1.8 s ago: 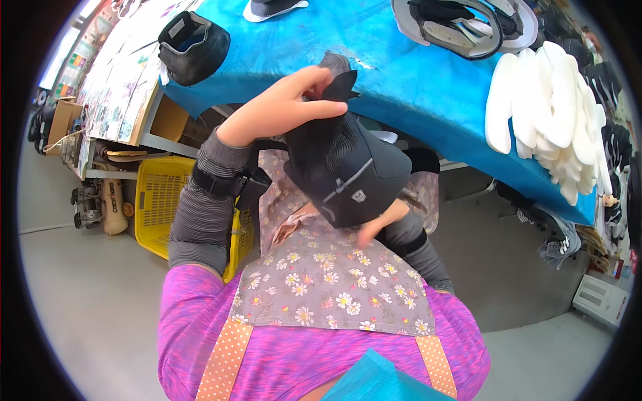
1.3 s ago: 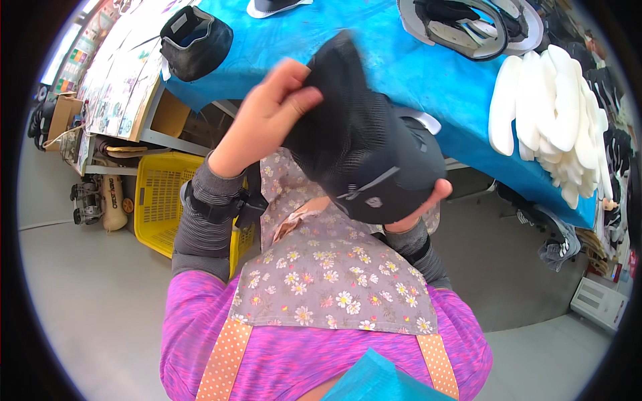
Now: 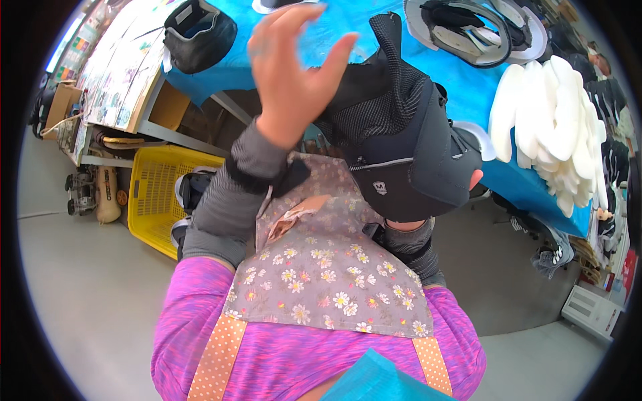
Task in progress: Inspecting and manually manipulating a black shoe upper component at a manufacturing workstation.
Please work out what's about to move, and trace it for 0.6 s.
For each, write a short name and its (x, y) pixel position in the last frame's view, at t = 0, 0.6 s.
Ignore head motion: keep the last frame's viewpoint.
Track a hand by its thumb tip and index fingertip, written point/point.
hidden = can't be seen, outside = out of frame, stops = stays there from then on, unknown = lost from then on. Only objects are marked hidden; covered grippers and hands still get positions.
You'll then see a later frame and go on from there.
left hand: (360, 47)/(326, 13) (376, 178)/(361, 121)
right hand: (472, 171)/(444, 123) (444, 154)/(401, 111)

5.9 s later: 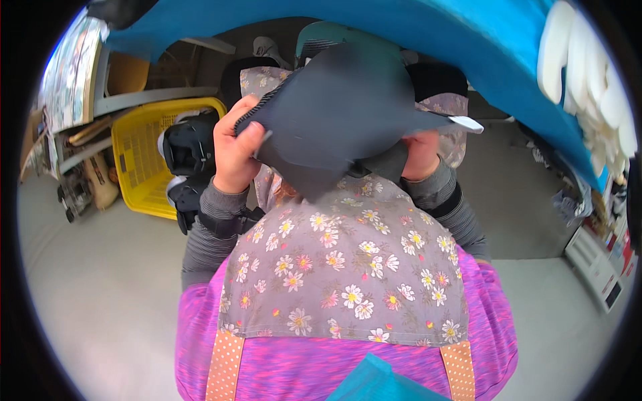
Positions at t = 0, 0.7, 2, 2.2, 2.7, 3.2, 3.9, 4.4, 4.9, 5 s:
black shoe upper: (336, 115) (323, 116) (303, 27) (290, 66) (270, 53) (283, 74) (257, 55) (262, 72) (286, 49) (285, 39)
left hand: (266, 130)/(276, 120) (231, 118)/(257, 97) (160, 88)/(193, 38) (164, 63)/(188, 39) (131, 93)/(159, 57) (130, 99)/(152, 63) (134, 88)/(156, 63) (149, 97)/(171, 83) (164, 84)/(193, 54) (150, 82)/(180, 43)

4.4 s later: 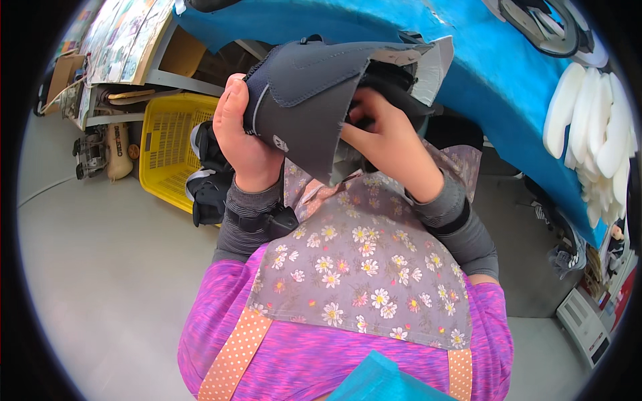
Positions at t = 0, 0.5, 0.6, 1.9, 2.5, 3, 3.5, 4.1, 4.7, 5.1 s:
black shoe upper: (331, 95) (352, 82) (356, 74) (339, 111) (334, 138) (352, 146) (363, 151) stops
left hand: (232, 81)/(256, 77) (243, 76)/(273, 60) (231, 70)/(266, 47) (233, 92)/(268, 77) (253, 95)/(280, 91) (278, 97)/(303, 97) (302, 102)/(318, 104) (304, 106)/(321, 109) (299, 110)/(318, 111) (297, 111)/(314, 112)
right hand: (336, 121)/(346, 108) (343, 93)/(343, 100) (328, 144)/(330, 137) (347, 107)/(350, 98) (376, 145)/(375, 134) (360, 127)/(360, 117) (365, 134)/(369, 127) (364, 142)/(363, 126) (382, 143)/(375, 138) (371, 147)/(375, 148)

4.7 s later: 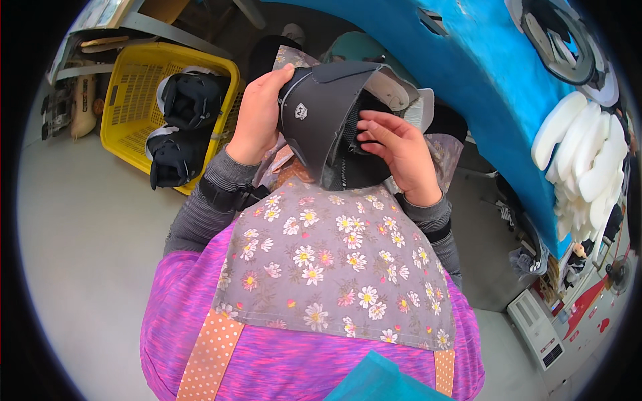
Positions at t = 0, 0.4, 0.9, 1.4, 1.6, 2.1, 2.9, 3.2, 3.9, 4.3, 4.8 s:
black shoe upper: (351, 122) (349, 122) (341, 101) (356, 101) (361, 103) (356, 96) (364, 120) (369, 122) (366, 122) (375, 122) (381, 122)
left hand: (286, 66)/(306, 71) (283, 67)/(301, 71) (257, 58)/(281, 57) (260, 71)/(288, 71) (273, 78)/(304, 77) (243, 72)/(276, 67) (297, 97)/(298, 60) (324, 100)/(340, 72) (303, 97)/(320, 76) (334, 91)/(341, 71) (340, 111)/(344, 74)
right hand: (372, 116)/(363, 109) (359, 118)/(364, 120) (375, 135)/(386, 132) (338, 114)/(340, 115) (355, 88)/(344, 94) (330, 133)/(338, 120) (329, 181)/(333, 175) (332, 146)/(335, 151) (343, 158)/(344, 147) (342, 154)/(349, 151) (349, 153)/(355, 155)

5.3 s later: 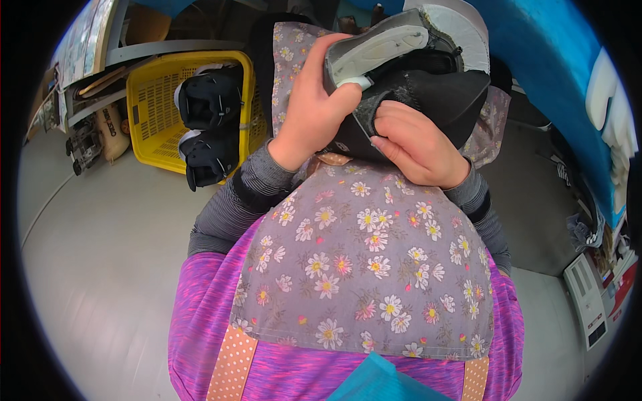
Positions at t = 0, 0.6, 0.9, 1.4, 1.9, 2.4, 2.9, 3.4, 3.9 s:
black shoe upper: (401, 85) (402, 84) (404, 82) (389, 81) (387, 93) (396, 98) (388, 97) (394, 102) (390, 110)
left hand: (354, 83)/(350, 37) (359, 75)/(351, 35) (360, 67)/(350, 38) (354, 100)/(310, 31) (316, 111)/(302, 42) (321, 113)/(320, 40) (310, 109)/(318, 46) (308, 107)/(328, 47) (319, 96)/(329, 53)
right hand: (372, 141)/(379, 134) (377, 144)/(380, 135) (361, 145)/(379, 140) (325, 119)/(327, 117) (338, 101)/(345, 94) (338, 86)/(343, 83) (347, 92)/(367, 88) (341, 84)/(361, 82) (339, 72)/(360, 70)

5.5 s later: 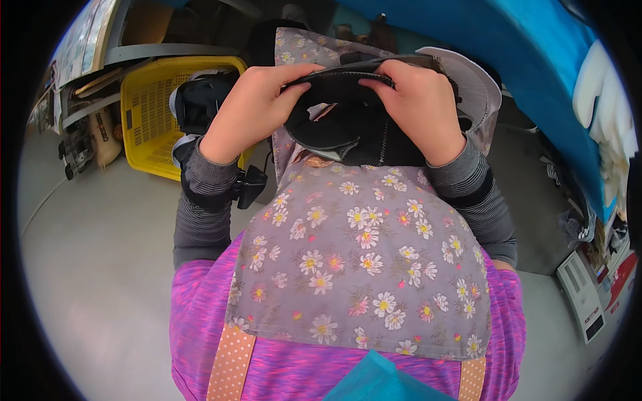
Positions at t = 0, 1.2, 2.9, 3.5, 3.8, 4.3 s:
left hand: (306, 84)/(316, 65) (298, 96)/(319, 66) (292, 101)/(311, 69) (298, 98)/(312, 62) (297, 94)/(317, 61) (308, 94)/(323, 63)
right hand: (368, 83)/(384, 81) (328, 115)/(333, 101) (390, 92)/(395, 78) (354, 110)/(366, 92) (334, 104)/(349, 98) (336, 81)/(355, 78)

